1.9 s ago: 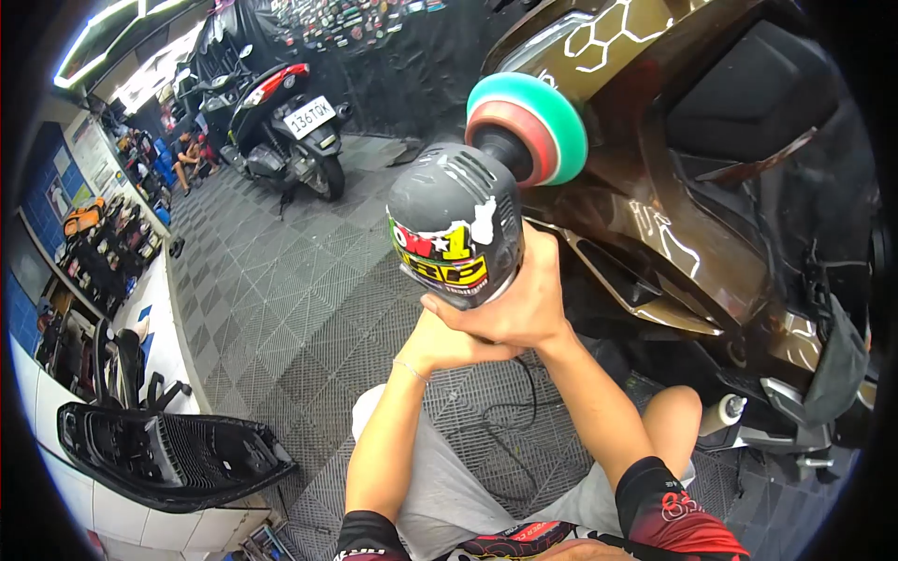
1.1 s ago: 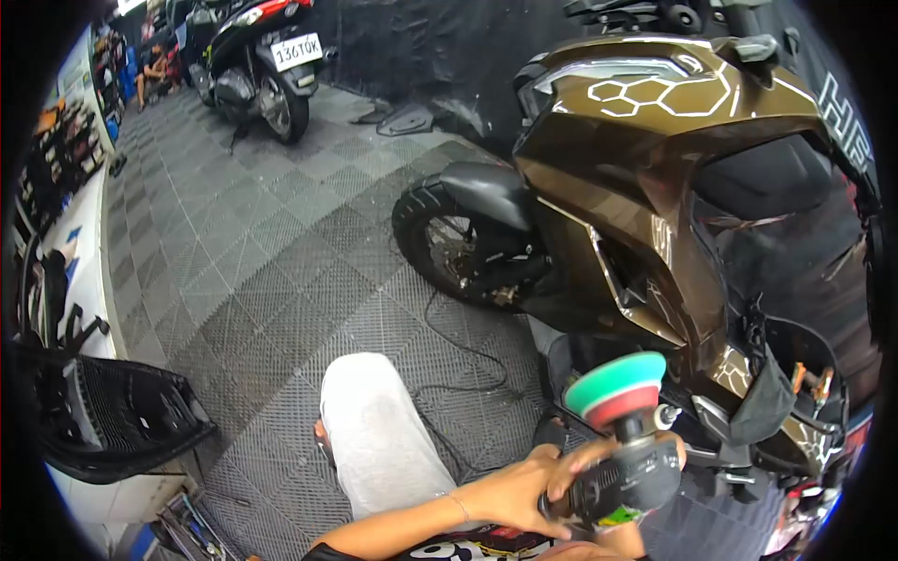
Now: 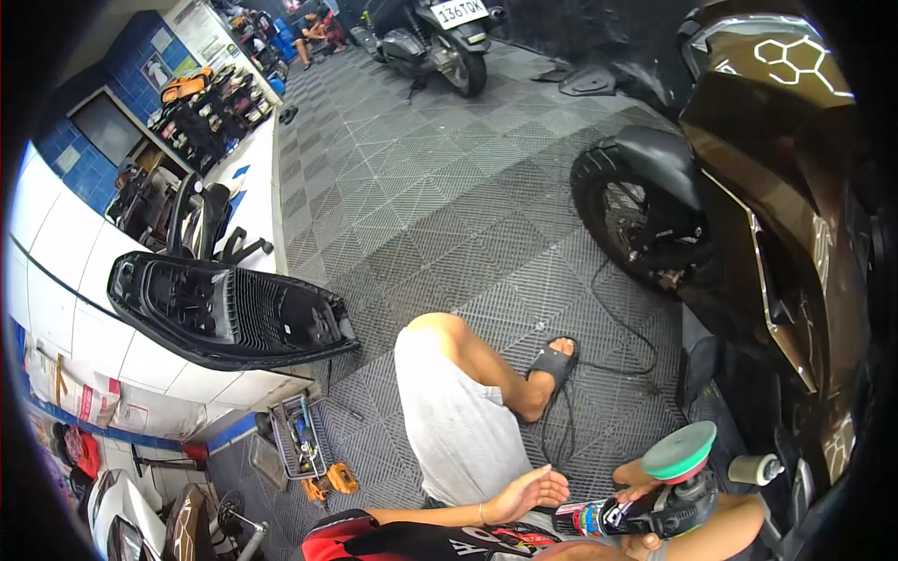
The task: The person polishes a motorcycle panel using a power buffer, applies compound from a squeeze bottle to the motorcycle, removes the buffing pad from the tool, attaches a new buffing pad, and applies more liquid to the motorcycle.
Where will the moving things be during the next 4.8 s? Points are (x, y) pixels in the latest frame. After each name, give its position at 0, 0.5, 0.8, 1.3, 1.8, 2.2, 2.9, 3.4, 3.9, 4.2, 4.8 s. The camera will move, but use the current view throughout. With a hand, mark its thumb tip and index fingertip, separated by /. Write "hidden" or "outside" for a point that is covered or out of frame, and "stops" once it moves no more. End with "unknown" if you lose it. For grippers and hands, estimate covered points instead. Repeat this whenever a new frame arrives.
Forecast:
power buffer: (657, 508) (652, 504) (657, 520) outside outside outside (634, 550) (632, 550) (633, 544) (632, 551) outside
green foam pad: (679, 449) (663, 437) (674, 456) (658, 527) (654, 548) (665, 528) (674, 504) (676, 511) (684, 520) (677, 532) hidden
left hand: (545, 462)/(564, 480) (549, 469)/(554, 482) (569, 495)/(569, 497) (590, 556)/(613, 530) outside/(675, 551) outside/(691, 516) (674, 523)/(697, 486) (677, 542)/(701, 514) (679, 532)/(687, 523) (685, 534)/(691, 512) unknown
right hand: (655, 518)/(666, 462) (628, 526)/(645, 483) (632, 538)/(651, 499) outside outside/(629, 560) outside/(638, 550) outside/(640, 538) outside/(630, 543) outside/(631, 536) outside/(633, 545) outside/(647, 554)

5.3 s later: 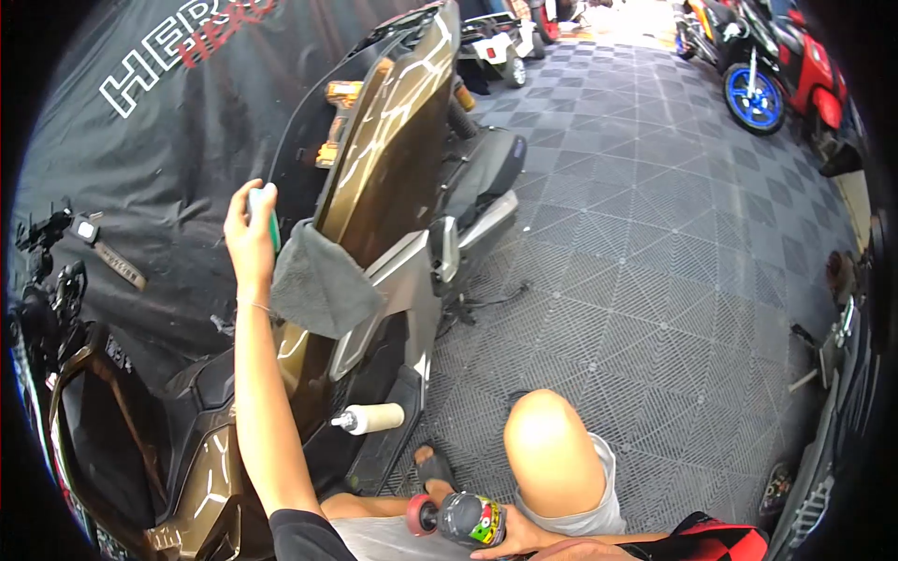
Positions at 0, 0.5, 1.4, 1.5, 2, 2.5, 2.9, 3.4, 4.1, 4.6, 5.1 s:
power buffer: (470, 519) (475, 473) (452, 465) (452, 467) (452, 472) (451, 473) (477, 476) (522, 462) (560, 436) (542, 361) (527, 390)
gray microfiber cloth: (321, 283) (321, 283) (276, 156) (303, 168) (324, 199) stops
cream compound squeeze bottle: (370, 418) (370, 418) (370, 418) (370, 418) (370, 418) (370, 418) (368, 441) (325, 448) (343, 450) stops
left hand: (270, 186)/(261, 180) (283, 147)/(284, 161) (225, 136)/(235, 133) (260, 185)/(266, 192) (315, 270)/(317, 256) (261, 298)/(268, 302) (366, 467)/(351, 442) (346, 447)/(339, 442) (438, 483)/(416, 409) (537, 392)/(523, 378) (522, 398)/(497, 386)
right hand: (473, 551)/(464, 517) (456, 503)/(461, 469) (427, 491)/(431, 457) (426, 492)/(430, 459) (434, 498)/(435, 464) (430, 498)/(431, 460) (454, 505)/(458, 467) (494, 486)/(496, 461) (507, 512)/(530, 404) (616, 309)/(599, 300) (589, 258)/(567, 270)

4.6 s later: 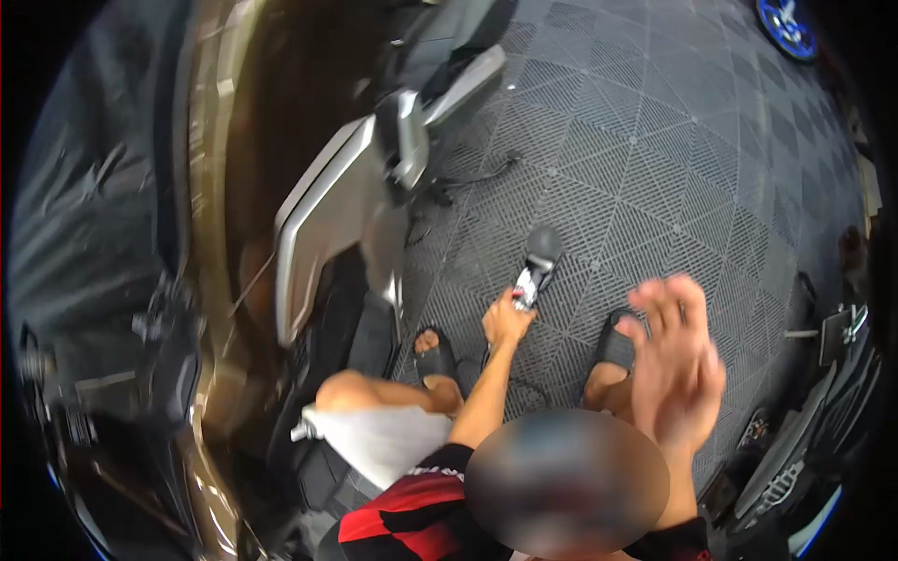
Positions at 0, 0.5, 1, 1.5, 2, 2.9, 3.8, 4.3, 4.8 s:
power buffer: (536, 264) (508, 295) stops
white bottle with yellow-green label: hidden hidden hidden hidden hidden (226, 358) (226, 358) (223, 355) (190, 401)
yellow foam pad: hidden hidden hidden hidden hidden hidden (232, 325) (238, 326) (203, 342)
left hand: (533, 308)/(515, 288) (515, 317)/(484, 301) outside/(444, 552) outside outside (199, 548)/(202, 551) (208, 363)/(206, 354) (217, 362)/(214, 351) (180, 408)/(179, 398)
right hand: (722, 343)/(672, 274) (656, 187)/(612, 193) (708, 482)/(697, 503) outside outside outside (234, 326)/(235, 321) (238, 330)/(241, 324) (205, 347)/(202, 336)

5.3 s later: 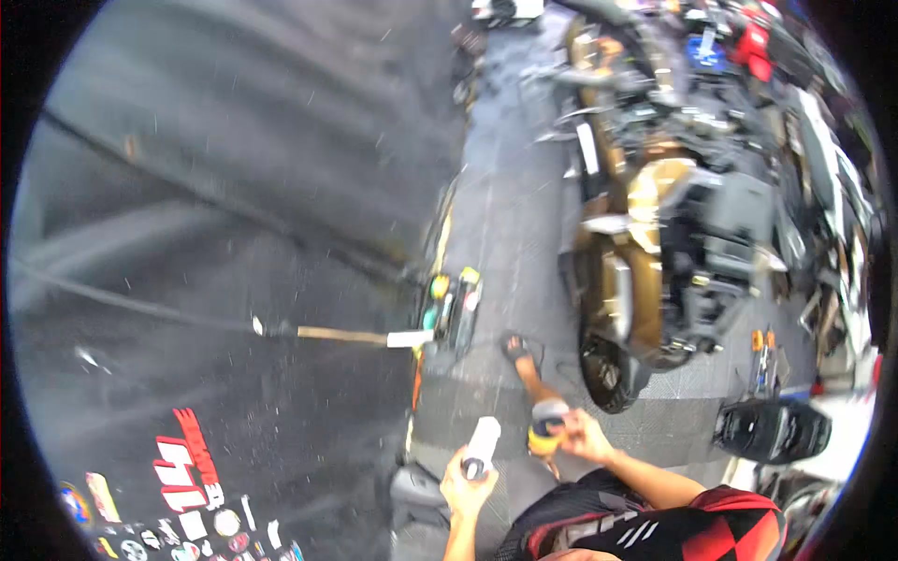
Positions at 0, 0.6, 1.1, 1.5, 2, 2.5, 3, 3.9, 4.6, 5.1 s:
white bottle with yellow-green label: (481, 446) (690, 438) (790, 339) (802, 225) (777, 144) (698, 74) (682, 58) (645, 81) (645, 81) hidden
yellow foam pad: (546, 429) (735, 485) (795, 400) (832, 328) (813, 182) (749, 72) (662, 24) (711, 39) (723, 122) (678, 181)
orange foam pad: (542, 446) hidden hidden hidden hidden (741, 117) (620, 87) (620, 87) (620, 87) hidden
left hand: (491, 462)/(464, 447) (708, 452)/(710, 419) (810, 342)/(810, 314) (819, 224)/(814, 200) (792, 135)/(782, 120) (715, 61)/(704, 54) (693, 37)/(686, 33) (696, 54)/(684, 51) (725, 116)/(714, 120) (683, 178)/(671, 179)
right hand: (564, 429)/(558, 414) (734, 494)/(734, 481) (798, 397)/(785, 396) (833, 313)/(827, 318) (812, 177)/(808, 180) (750, 66)/(743, 70) (660, 18)/(655, 24) (712, 36)/(705, 37) (722, 124)/(720, 129) (666, 178)/(661, 177)

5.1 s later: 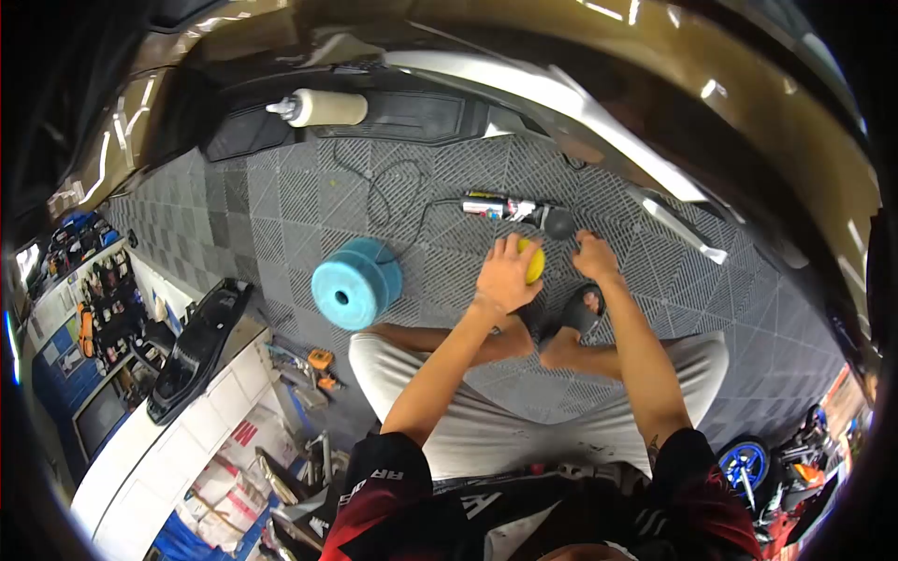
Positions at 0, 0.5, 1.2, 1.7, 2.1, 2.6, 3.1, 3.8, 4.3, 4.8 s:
power buffer: (522, 213) (522, 213) (612, 230) (575, 224) (567, 223) (569, 221) (577, 218) (571, 224) (565, 233) (555, 242)
yellow foam pad: (530, 261) (572, 231) (471, 281) (491, 266) (497, 264) (492, 262) (491, 268) (494, 267) (491, 274) (487, 285)
left hand: (540, 282)/(540, 237) (568, 240)/(577, 213) (444, 279)/(472, 220) (470, 251)/(507, 214) (478, 245)/(519, 217) (475, 242)/(507, 223) (472, 243)/(500, 227) (480, 248)/(505, 228) (480, 263)/(504, 237) (479, 283)/(505, 251)
right hand: (574, 246)/(581, 237) (603, 261)/(610, 257) (575, 327)/(593, 258) (558, 314)/(600, 267) (552, 308)/(593, 260) (549, 305)/(586, 255) (546, 300)/(577, 256) (549, 304)/(584, 255) (549, 307)/(582, 257) (541, 313)/(579, 264)

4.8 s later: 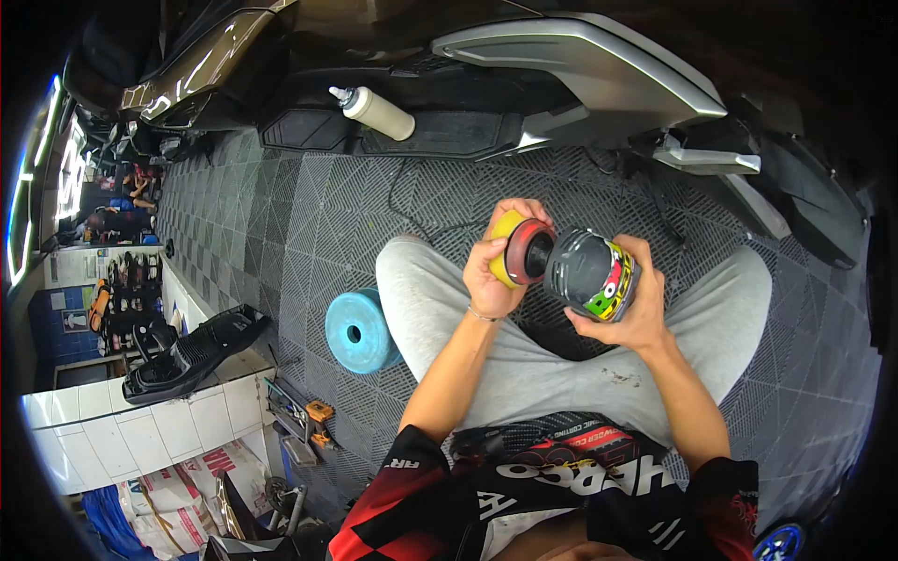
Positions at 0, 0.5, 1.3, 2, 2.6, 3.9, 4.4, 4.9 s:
power buffer: (588, 275) (587, 284) (611, 252) (614, 269) (623, 270) (380, 285) (404, 244) (452, 216)
yellow foam pad: (508, 248) (508, 250) (513, 243) (518, 262) (549, 244) (310, 316) (327, 241) (398, 180)
round blue plastic stool: (361, 331) (361, 331) (361, 331) (361, 331) (361, 340) (412, 175) stops
left hand: (498, 239)/(530, 211) (494, 240)/(541, 206) (420, 214)/(464, 149) (401, 218)/(475, 129) (360, 318)/(334, 326) (402, 288)/(402, 247) (411, 240)/(420, 230) (474, 229)/(463, 207)
right hand: (573, 309)/(614, 237) (571, 315)/(611, 246) (589, 303)/(626, 214) (599, 316)/(627, 237) (605, 296)/(617, 236) (400, 118)/(383, 152) unknown

